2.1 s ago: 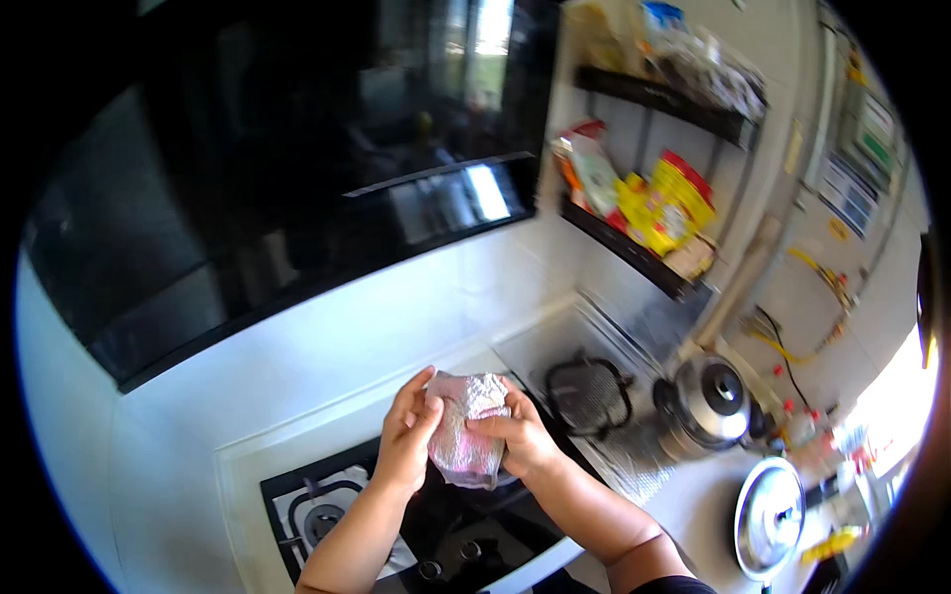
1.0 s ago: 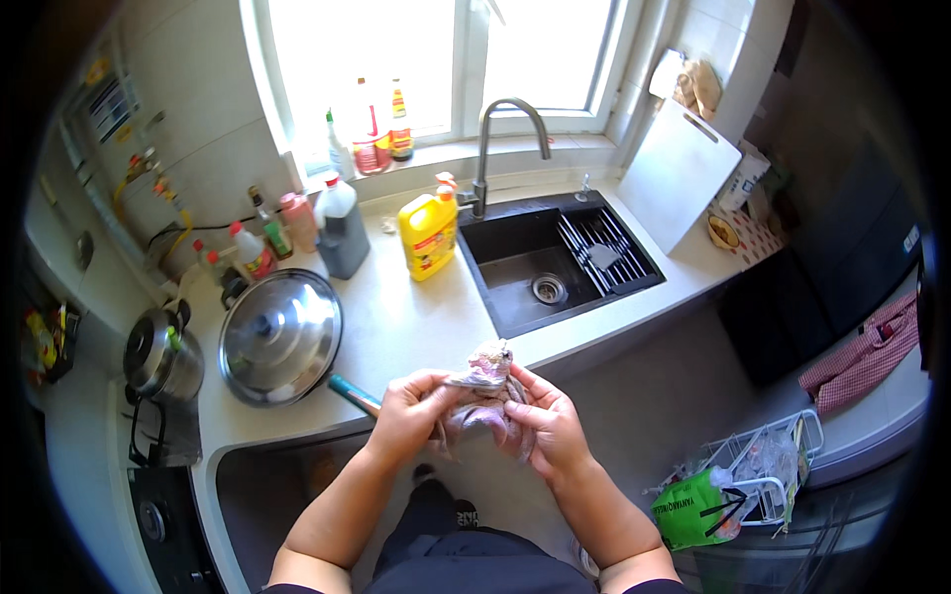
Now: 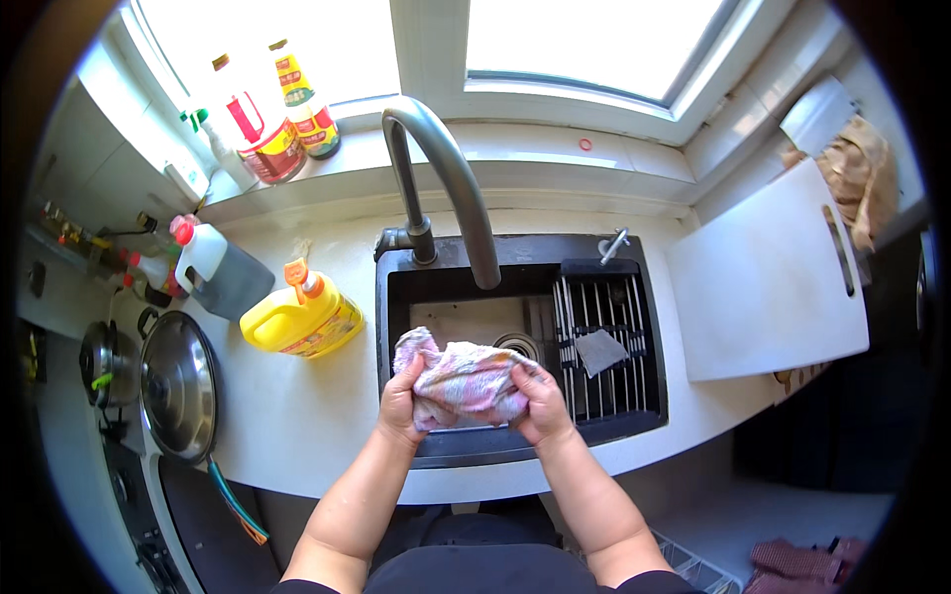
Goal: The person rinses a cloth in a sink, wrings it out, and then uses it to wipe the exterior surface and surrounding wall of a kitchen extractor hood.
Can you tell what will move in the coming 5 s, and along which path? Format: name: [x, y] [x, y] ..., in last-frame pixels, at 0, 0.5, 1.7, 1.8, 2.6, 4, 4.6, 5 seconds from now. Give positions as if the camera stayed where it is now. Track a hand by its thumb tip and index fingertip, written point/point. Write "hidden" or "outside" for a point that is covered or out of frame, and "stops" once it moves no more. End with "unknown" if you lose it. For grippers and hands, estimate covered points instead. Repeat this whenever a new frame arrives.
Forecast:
pink and white dishcloth: [465, 382] [501, 348] [491, 355] [492, 355] [484, 347] [474, 382] [483, 380] [487, 372]
left hand: [418, 353]/[438, 346] [402, 267]/[405, 255] [476, 327]/[485, 324] [476, 328]/[479, 322] [440, 327]/[459, 334] [465, 350]/[479, 362] [442, 363]/[453, 369] [454, 354]/[469, 365]
right hand: [517, 365]/[500, 356] [531, 315]/[507, 313] [493, 335]/[494, 326] [485, 338]/[490, 325] [495, 334]/[497, 330] [469, 358]/[476, 369] [521, 333]/[505, 345] [507, 337]/[506, 361]

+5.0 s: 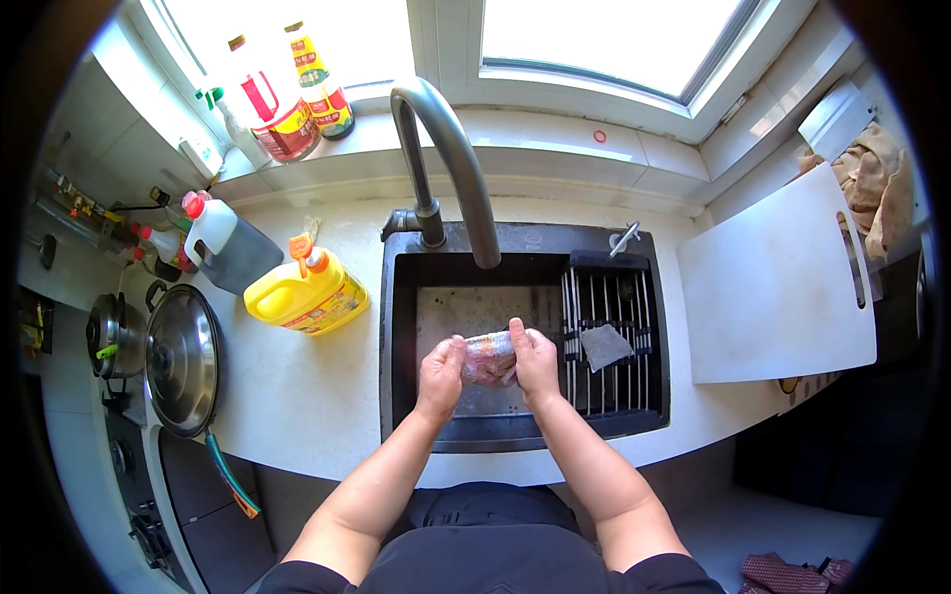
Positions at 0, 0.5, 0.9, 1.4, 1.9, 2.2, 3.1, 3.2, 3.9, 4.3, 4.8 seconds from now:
pink and white dishcloth: [489, 358] [492, 372] [472, 373] [491, 362] [470, 375] [482, 367] [466, 365] [476, 369] [482, 359] [490, 369] [501, 368]
left hand: [457, 338]/[471, 350] [475, 330]/[490, 350] [469, 326]/[486, 346] [456, 327]/[476, 341] [471, 330]/[482, 351] [473, 331]/[485, 351] [455, 325]/[466, 349] [468, 331]/[477, 356] [478, 326]/[493, 344] [469, 326]/[492, 343] [476, 351]/[480, 375]
right hand: [511, 324]/[508, 348] [495, 328]/[493, 349] [480, 332]/[483, 349] [521, 314]/[513, 342] [480, 334]/[480, 352] [486, 332]/[485, 351] [467, 353]/[481, 371] [486, 333]/[489, 353] [495, 325]/[492, 345] [513, 310]/[510, 337] [538, 311]/[532, 338]

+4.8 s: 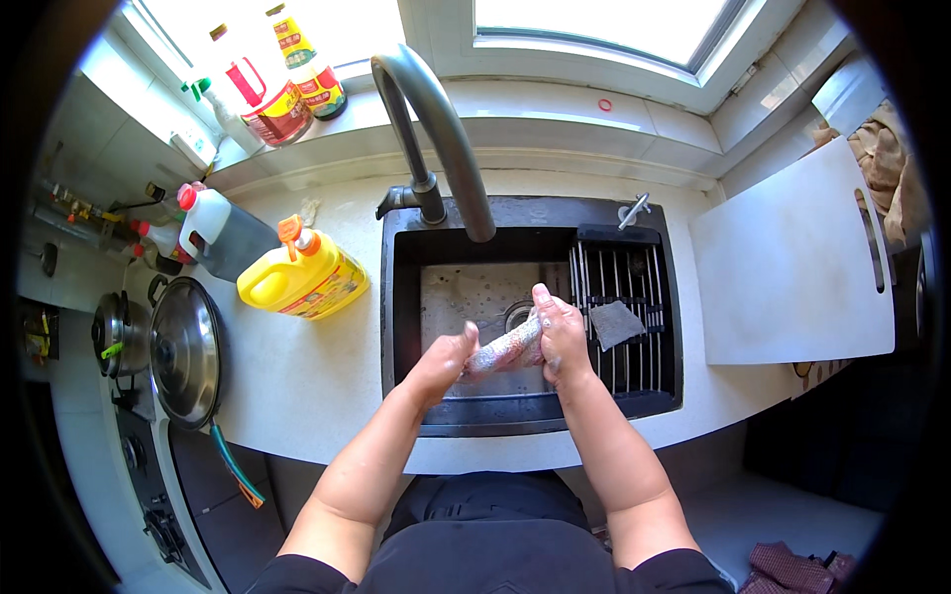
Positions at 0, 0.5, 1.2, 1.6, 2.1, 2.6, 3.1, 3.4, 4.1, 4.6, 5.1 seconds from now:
pink and white dishcloth: [504, 349] [481, 342] [466, 345] [486, 357] [486, 359] [484, 367] [464, 341] [474, 340] [489, 353] [478, 343] [512, 350]
left hand: [476, 331]/[482, 356] [461, 306]/[477, 331] [451, 308]/[466, 328] [462, 311]/[484, 329] [457, 309]/[474, 328] [455, 316]/[472, 339] [443, 306]/[464, 324] [452, 308]/[477, 333] [439, 299]/[455, 329] [455, 307]/[476, 330] [479, 380]/[481, 380]
right hand: [540, 287]/[535, 316] [485, 333]/[493, 355] [470, 342]/[481, 359] [483, 321]/[486, 340] [484, 318]/[490, 339] [486, 321]/[490, 339] [482, 326]/[486, 349] [491, 313]/[487, 336] [535, 296]/[530, 325] [477, 321]/[478, 342] [565, 276]/[564, 313]

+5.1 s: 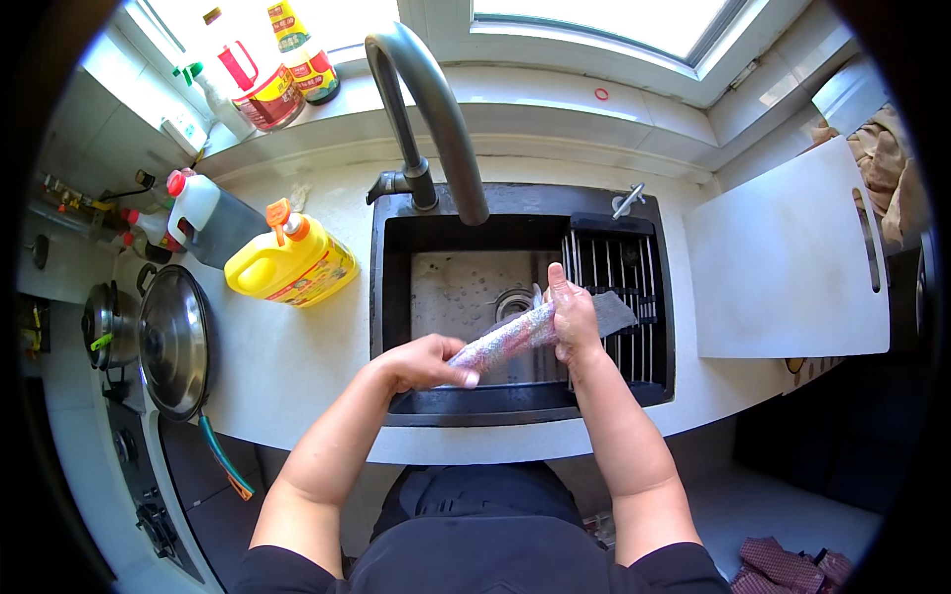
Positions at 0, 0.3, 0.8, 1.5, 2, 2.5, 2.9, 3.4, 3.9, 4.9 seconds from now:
pink and white dishcloth: [505, 339] [499, 339] [449, 327] [465, 337] [468, 346] [473, 345] [458, 332] [460, 331] [464, 346] [490, 331]
left hand: [471, 369]/[472, 369] [431, 323]/[444, 326] [426, 288]/[450, 307] [446, 293]/[468, 314] [446, 293]/[468, 316] [441, 295]/[465, 315] [427, 297]/[456, 316] [440, 298]/[462, 316] [446, 298]/[470, 317] [443, 295]/[454, 302]
right hand: [560, 264]/[559, 302] [565, 275]/[556, 303] [460, 331]/[470, 345] [474, 309]/[475, 329] [473, 309]/[477, 325] [486, 304]/[488, 323] [466, 317]/[479, 337] [458, 329]/[469, 341] [474, 318]/[481, 333] [509, 325]/[496, 312]

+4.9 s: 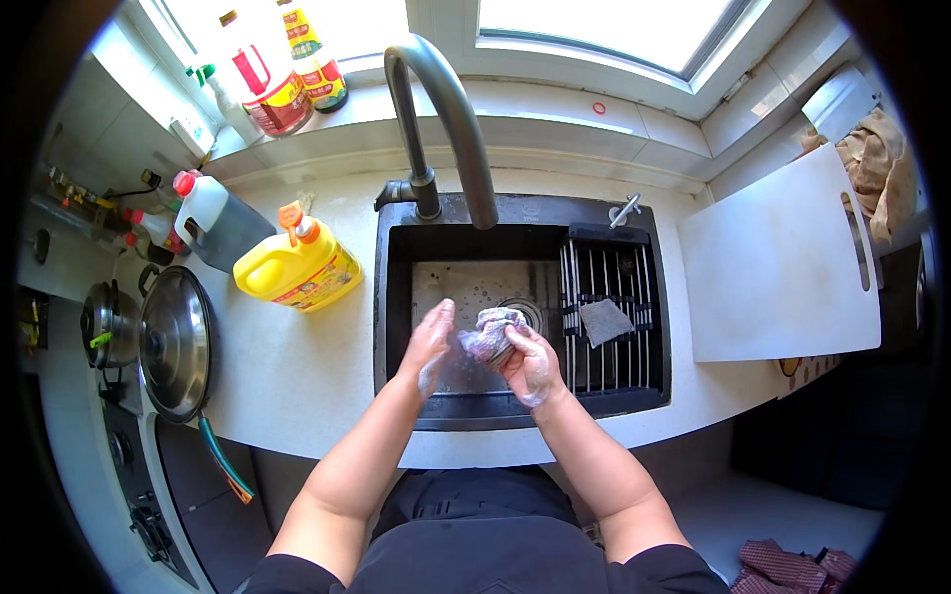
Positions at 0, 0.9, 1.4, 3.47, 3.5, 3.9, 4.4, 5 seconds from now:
pink and white dishcloth: [492, 336] [505, 355] [486, 330] [497, 358] [499, 356] [446, 340] [463, 347] [501, 324]
left hand: [447, 300]/[456, 309] [478, 359]/[483, 363] [436, 302]/[450, 317] [472, 367]/[471, 365] [470, 367]/[467, 366] [425, 303]/[445, 323] [459, 302]/[474, 325] [479, 343]/[476, 344]
right hand: [511, 330]/[498, 317] [552, 301]/[530, 312] [538, 302]/[506, 308] [515, 306]/[506, 327] [517, 307]/[508, 328] [468, 330]/[475, 342] [474, 322]/[474, 338] [527, 288]/[514, 314]

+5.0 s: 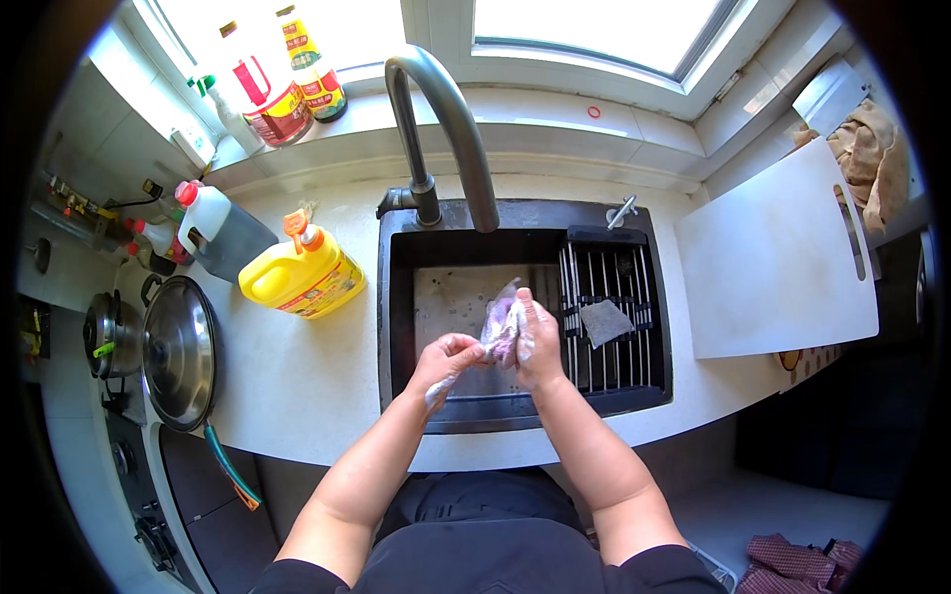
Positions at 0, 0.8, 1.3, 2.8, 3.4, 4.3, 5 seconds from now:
pink and white dishcloth: [502, 327] [465, 366] [474, 346] [482, 356] [478, 344] [484, 328] [479, 350]
left hand: [481, 346]/[479, 347] [460, 313]/[471, 337] [469, 316]/[485, 335] [470, 313]/[487, 335] [467, 310]/[483, 328] [403, 286]/[430, 303] [465, 316]/[473, 332]
right hand: [527, 290]/[515, 316] [480, 325]/[484, 342] [464, 343]/[474, 355] [488, 331]/[491, 347] [477, 326]/[479, 341] [564, 286]/[543, 304] [505, 306]/[489, 325]

